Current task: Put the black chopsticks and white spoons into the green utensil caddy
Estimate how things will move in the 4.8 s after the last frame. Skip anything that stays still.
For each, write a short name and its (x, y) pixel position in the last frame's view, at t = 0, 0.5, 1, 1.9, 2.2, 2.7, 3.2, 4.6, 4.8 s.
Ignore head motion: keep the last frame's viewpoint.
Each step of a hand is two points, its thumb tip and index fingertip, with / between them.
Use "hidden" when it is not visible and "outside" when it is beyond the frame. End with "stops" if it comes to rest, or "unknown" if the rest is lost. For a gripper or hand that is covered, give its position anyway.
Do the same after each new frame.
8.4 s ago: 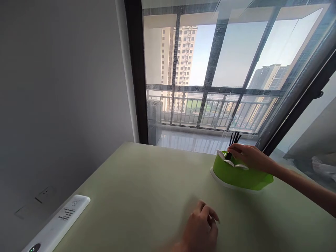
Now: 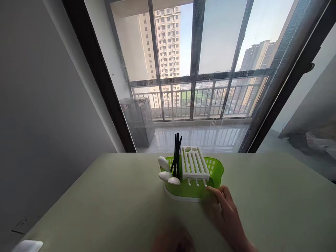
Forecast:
bunch of black chopsticks: (176, 157) (172, 159) (173, 158) (171, 161) (166, 155) (117, 184) (96, 237) (97, 243) (97, 243)
right hand: (213, 198)/(206, 191) (210, 199)/(204, 195) (198, 212)/(211, 224) (192, 206)/(201, 218) (192, 206)/(201, 218) (192, 206)/(202, 218) (194, 207)/(205, 217) (193, 205)/(204, 216) (192, 204)/(202, 215)

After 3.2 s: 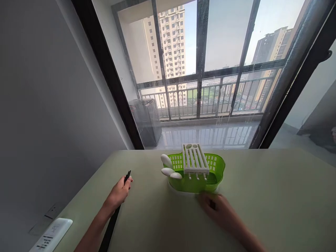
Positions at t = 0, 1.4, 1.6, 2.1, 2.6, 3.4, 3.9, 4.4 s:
bunch of black chopsticks: (113, 218) (117, 212) stops
bunch of white spoons: (170, 169) (170, 169) (170, 169) (173, 171) (175, 169) (162, 158) (135, 182) (130, 215)
left hand: (134, 176)/(131, 183) (157, 157)/(159, 149) (162, 155)/(169, 151) (183, 173)/(179, 164) (183, 172)/(180, 171) (154, 142)/(152, 151) (129, 156)/(126, 170) (141, 187)/(132, 199)

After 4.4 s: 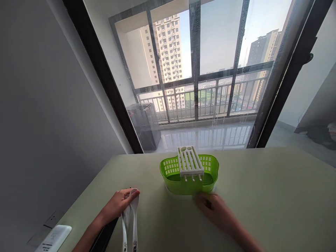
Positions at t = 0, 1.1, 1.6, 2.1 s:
bunch of white spoons: (130, 219) (138, 219) (138, 221) (135, 216)
left hand: (140, 191)/(131, 204) (145, 196)/(143, 199) (142, 200)/(140, 196) (177, 225)/(182, 220)

